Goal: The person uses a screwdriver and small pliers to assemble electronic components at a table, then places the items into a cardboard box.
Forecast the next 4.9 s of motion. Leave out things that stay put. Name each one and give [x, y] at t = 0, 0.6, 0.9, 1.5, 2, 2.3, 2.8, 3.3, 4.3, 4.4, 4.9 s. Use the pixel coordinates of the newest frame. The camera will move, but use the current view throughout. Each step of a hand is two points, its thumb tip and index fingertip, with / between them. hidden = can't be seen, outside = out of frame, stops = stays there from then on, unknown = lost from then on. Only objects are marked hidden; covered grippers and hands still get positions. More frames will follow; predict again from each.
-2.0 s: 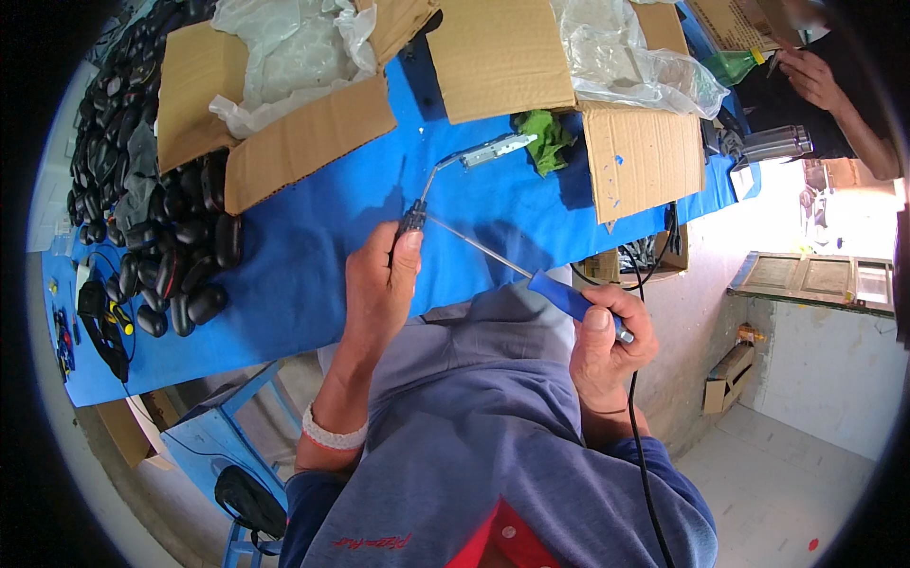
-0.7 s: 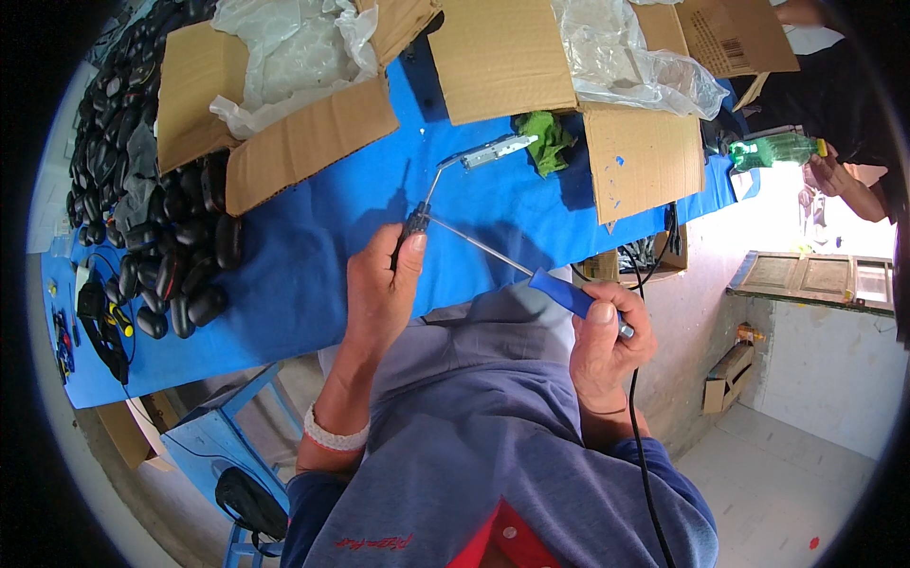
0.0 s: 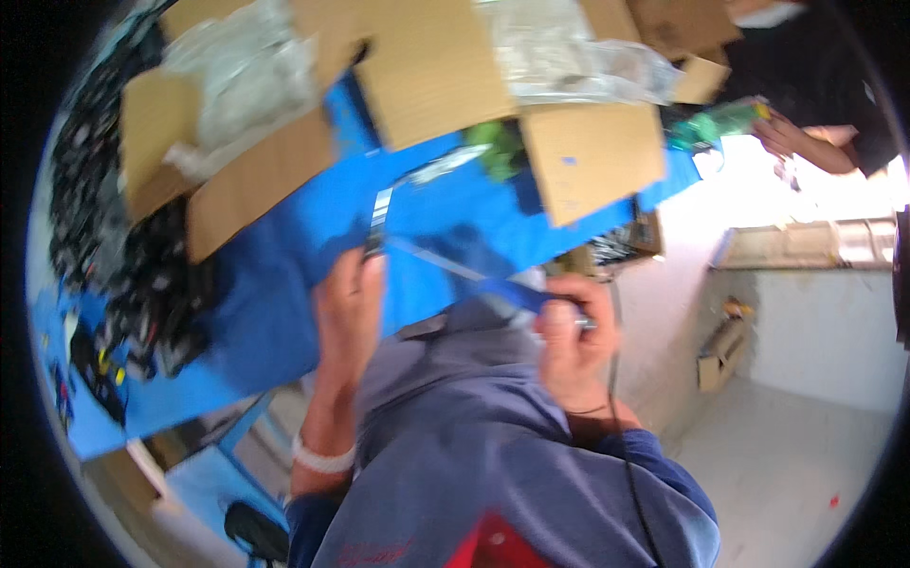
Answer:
blue-handled screwdriver: [489, 283] [481, 290] [479, 288] [472, 290] [475, 284] [480, 280] [481, 278] [478, 278] [489, 277] stops
small black component with metal pin: [374, 244] [352, 258] [353, 256] [354, 255] [354, 256] [351, 251] [362, 249] stops
left hand: [374, 256]/[371, 265] [355, 269]/[361, 280] [355, 268]/[362, 287] [357, 265]/[364, 284] [358, 265]/[362, 285] [355, 263]/[361, 284] [363, 261]/[368, 275] stops
right hand: [543, 305]/[546, 288] [516, 308]/[532, 291] [526, 304]/[526, 287] [524, 307]/[526, 287] [539, 309]/[526, 284] [526, 304]/[528, 279] [526, 306]/[536, 282] [544, 307]/[542, 280] [572, 299]/[558, 281] stops

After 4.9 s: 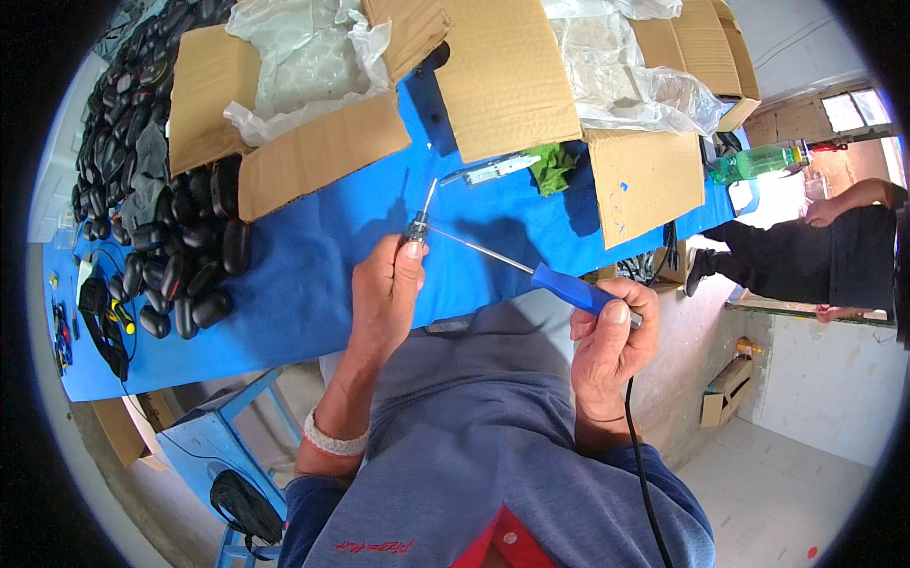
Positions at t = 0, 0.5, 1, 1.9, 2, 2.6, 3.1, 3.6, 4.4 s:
small black component with metal pin: [417, 231] [418, 232] [419, 232] [434, 236] [434, 237] [422, 234] [419, 234] [419, 240] [410, 234]
left hand: [412, 241]/[422, 255] [414, 242]/[422, 254] [414, 242]/[424, 255] [435, 250]/[423, 261] [436, 250]/[424, 261] [425, 247]/[421, 262] [421, 246]/[420, 260] [417, 251]/[414, 270] [410, 246]/[407, 266]
right hand: [614, 305]/[601, 289] [616, 305]/[604, 288] [614, 305]/[604, 287] [634, 278]/[604, 273] [634, 278]/[606, 273] [610, 298]/[604, 280] [617, 290]/[598, 274] [592, 298]/[586, 282] [584, 299]/[578, 274]

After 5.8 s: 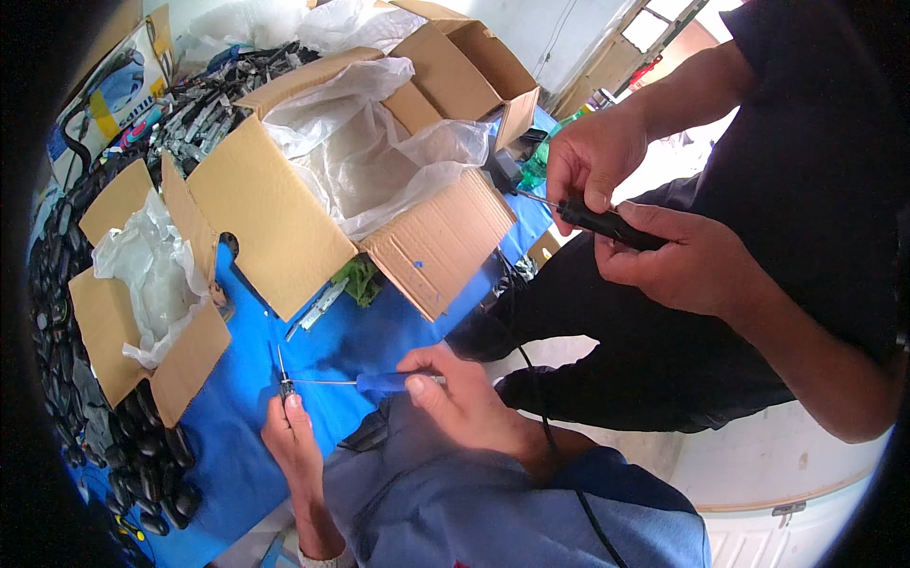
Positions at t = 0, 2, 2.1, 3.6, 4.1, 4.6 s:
right hand: [410, 382]/[408, 367] [433, 370]/[421, 360] [434, 369]/[421, 361] [430, 372]/[423, 364] stops

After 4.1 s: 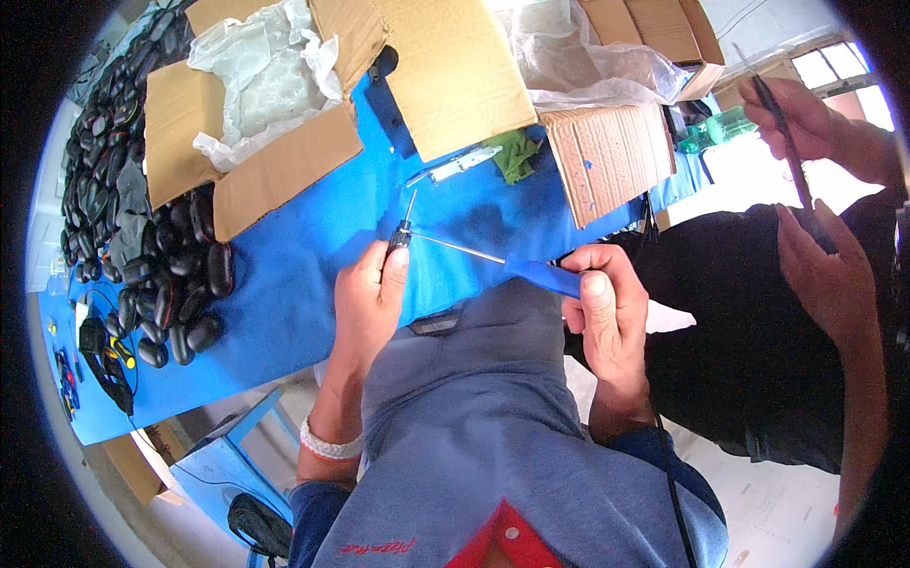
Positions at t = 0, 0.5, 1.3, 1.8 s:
right hand: [585, 278]/[570, 270] [579, 285]/[572, 265] [554, 293]/[566, 267] [573, 281]/[570, 267]

